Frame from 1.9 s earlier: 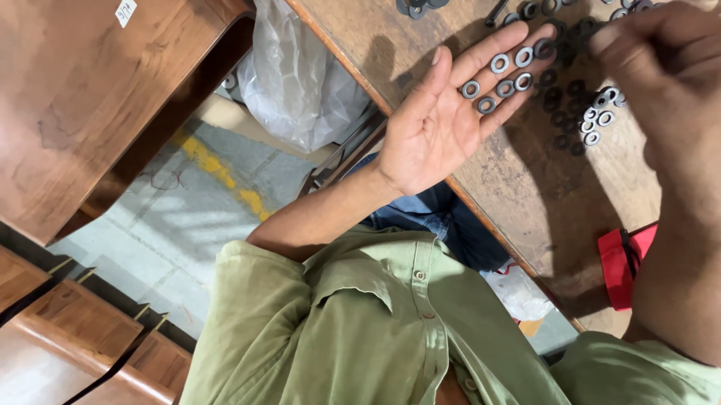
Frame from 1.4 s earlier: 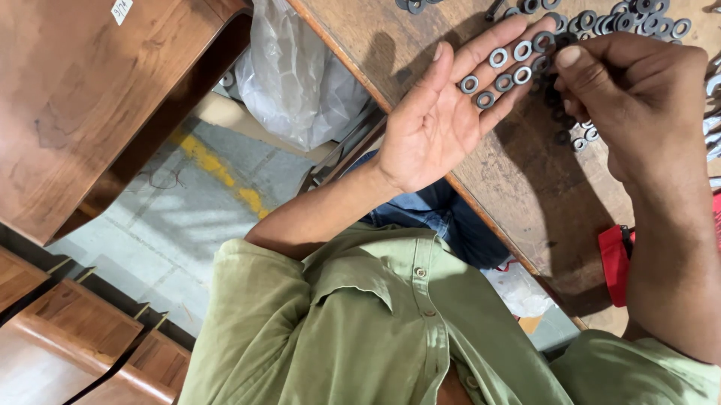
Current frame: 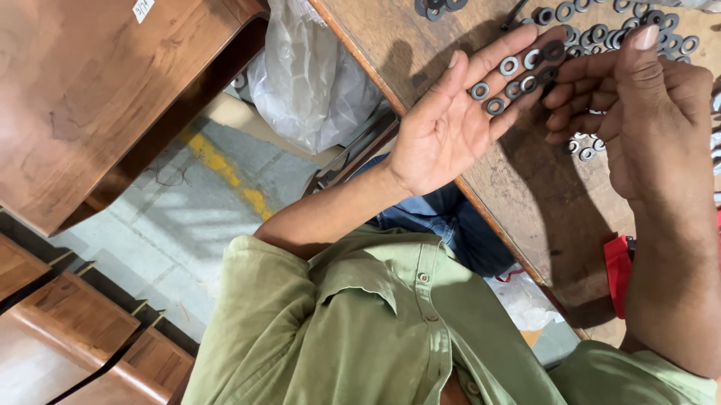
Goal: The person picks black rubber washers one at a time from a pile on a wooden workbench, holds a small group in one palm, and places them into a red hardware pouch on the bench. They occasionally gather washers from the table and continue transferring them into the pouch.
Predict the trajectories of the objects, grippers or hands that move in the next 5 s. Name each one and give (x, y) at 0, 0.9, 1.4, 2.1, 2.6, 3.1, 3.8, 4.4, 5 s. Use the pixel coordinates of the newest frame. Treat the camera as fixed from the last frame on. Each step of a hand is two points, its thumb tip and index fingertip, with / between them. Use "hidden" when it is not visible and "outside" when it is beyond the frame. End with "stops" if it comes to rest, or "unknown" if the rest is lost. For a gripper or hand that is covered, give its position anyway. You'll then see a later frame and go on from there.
handful of black washers: (516, 79) (570, 140) (580, 158) (578, 154) (567, 156) (561, 157) (557, 158) (564, 161) (558, 165)
left hand: (455, 57)/(517, 51) (541, 109)/(586, 110) (558, 128)/(599, 132) (542, 110)/(596, 128) (534, 109)/(595, 124) (522, 95)/(597, 130) (515, 98)/(589, 128) (524, 99)/(597, 134) (526, 104)/(591, 138)
right hand: (650, 40)/(572, 87) (624, 171)/(586, 155) (597, 170)/(594, 169) (557, 199)/(576, 186) (560, 189)/(576, 177) (564, 189)/(575, 166) (546, 218)/(563, 173) (524, 217)/(536, 166) (568, 205)/(595, 146)

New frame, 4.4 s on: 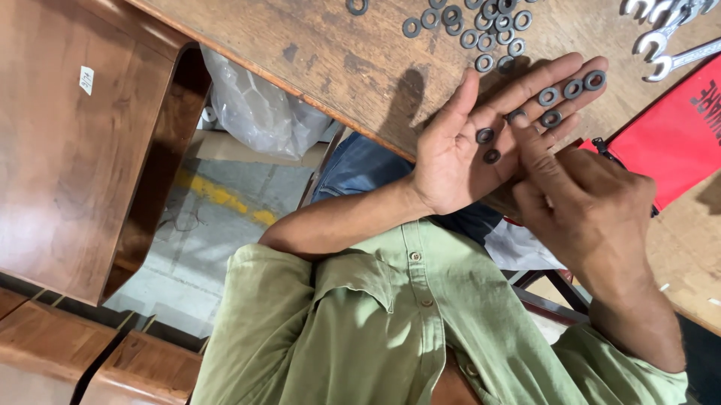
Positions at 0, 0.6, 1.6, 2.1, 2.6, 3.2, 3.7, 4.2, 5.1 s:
handful of black washers: (537, 113) (531, 120) (535, 122) (611, 159) (587, 177) (602, 244) (637, 213) hidden hidden
red HARDWARE zip pouch: (674, 133) (674, 133) (674, 133) (674, 133) (674, 133) (676, 134) outside outside (708, 145)
left hand: (464, 66)/(571, 67) (467, 72)/(567, 74) (470, 78)/(567, 78) (576, 133)/(610, 156) (646, 143)/(667, 153) (594, 164)/(610, 155) (655, 184)/(679, 168) outside (623, 176)/(624, 168)
right hand: (522, 182)/(507, 128) (567, 155)/(567, 85) (625, 170)/(654, 130) (637, 186)/(611, 156) (612, 164)/(607, 131) (673, 261)/(636, 217) (704, 244)/(673, 210) outside (679, 290)/(674, 241)

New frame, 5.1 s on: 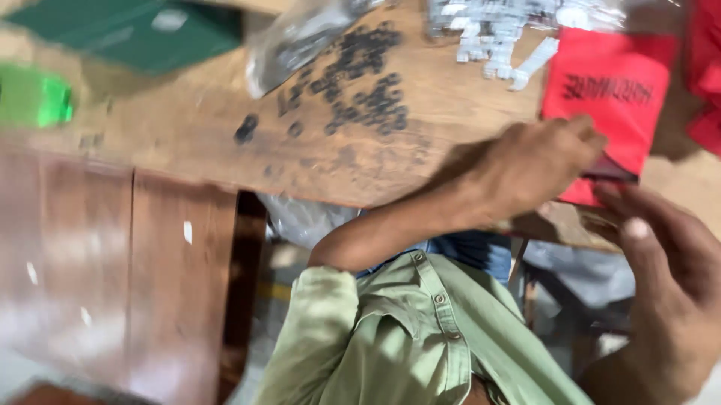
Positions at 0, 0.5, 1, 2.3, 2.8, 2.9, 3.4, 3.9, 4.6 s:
red HARDWARE zip pouch: (603, 107) (535, 107) stops
left hand: (582, 154)/(581, 148) (406, 138)/(404, 125) (360, 129)/(347, 116) (364, 108)/(354, 98) (378, 111)/(367, 103) (371, 109)/(364, 101) (362, 47)/(414, 22) (377, 63)/(420, 39) (368, 72)/(406, 53)

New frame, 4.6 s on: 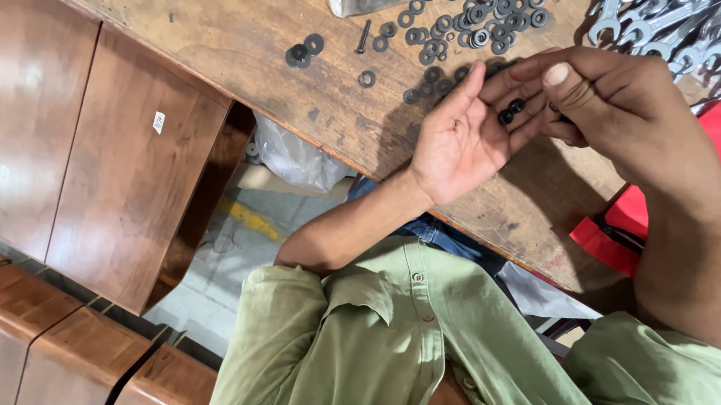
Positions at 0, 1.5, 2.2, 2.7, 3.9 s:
left hand: (470, 74)/(526, 84) (475, 65)/(544, 67) (469, 59)/(539, 59) (471, 66)/(527, 76) (469, 68)/(529, 76)
right hand: (552, 75)/(514, 79) (568, 73)/(539, 73) (619, 39)/(598, 19) (528, 90)/(511, 58) (552, 73)/(532, 31)

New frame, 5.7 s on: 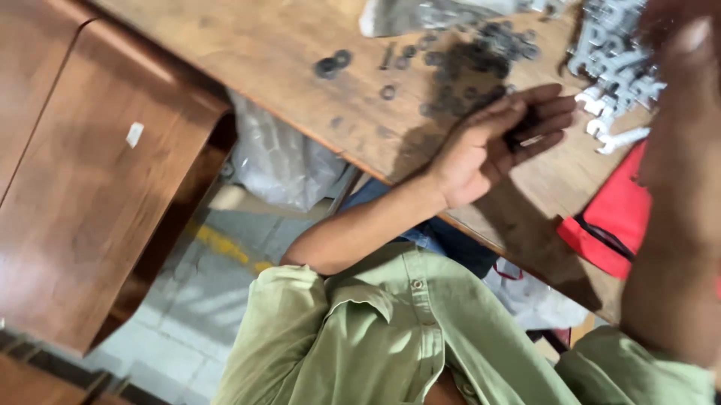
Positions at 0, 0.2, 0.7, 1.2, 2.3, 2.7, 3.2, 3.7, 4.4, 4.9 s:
handful of black nuts: (520, 132) (548, 145) (556, 161) (547, 143) (536, 157) stops
left hand: (522, 109)/(558, 98) (543, 113)/(567, 117) (543, 118)/(550, 129) (495, 91)/(538, 69) (495, 115)/(534, 98) (497, 126)/(533, 100) (494, 131)/(526, 102) (498, 131)/(527, 108) (502, 142)/(523, 108) (493, 137)/(531, 103)

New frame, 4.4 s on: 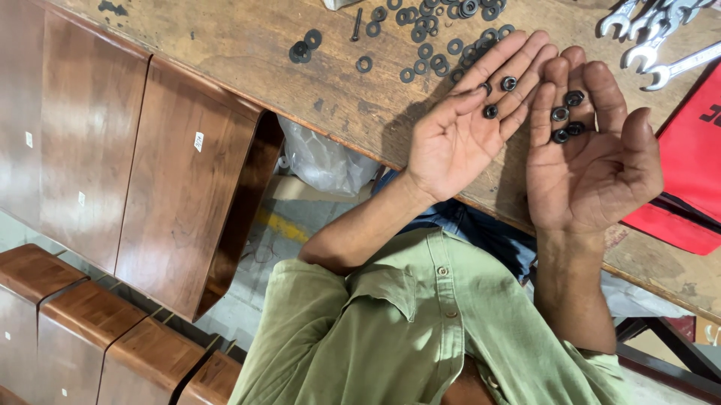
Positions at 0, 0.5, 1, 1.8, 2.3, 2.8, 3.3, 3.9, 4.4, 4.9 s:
red HARDWARE zip pouch: (691, 169) (691, 169) (691, 169) outside outside outside outside outside outside outside
handful of black nuts: (532, 108) (532, 108) (568, 116) outside outside outside hidden hidden hidden hidden
left hand: (481, 92)/(517, 39) (459, 91)/(523, 31) (510, 108)/(594, 57) outside outside outside outside outside (621, 177)/(675, 139) (643, 194)/(666, 155)
right hand: (652, 114)/(599, 69) (656, 116)/(601, 70) (637, 114)/(589, 75) outside outside outside outside outside (650, 193)/(667, 169) (620, 196)/(642, 173)

